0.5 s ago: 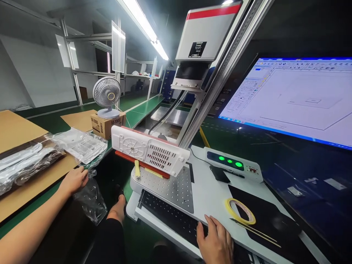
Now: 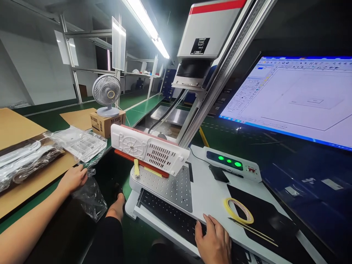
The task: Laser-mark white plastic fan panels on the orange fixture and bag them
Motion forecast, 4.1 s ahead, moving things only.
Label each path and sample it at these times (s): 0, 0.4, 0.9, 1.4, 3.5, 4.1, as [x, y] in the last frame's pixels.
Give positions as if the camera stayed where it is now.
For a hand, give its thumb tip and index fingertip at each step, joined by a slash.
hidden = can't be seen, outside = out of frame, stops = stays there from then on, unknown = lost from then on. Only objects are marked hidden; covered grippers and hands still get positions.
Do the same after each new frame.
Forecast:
clear plastic bag: [91, 196] [90, 198] [92, 196] [92, 195] hidden [116, 166]
right hand: [198, 221]/[203, 214] [198, 220]/[203, 214] [198, 221]/[202, 214] [199, 220]/[203, 213] [174, 164]/[176, 161] [174, 163]/[176, 161]

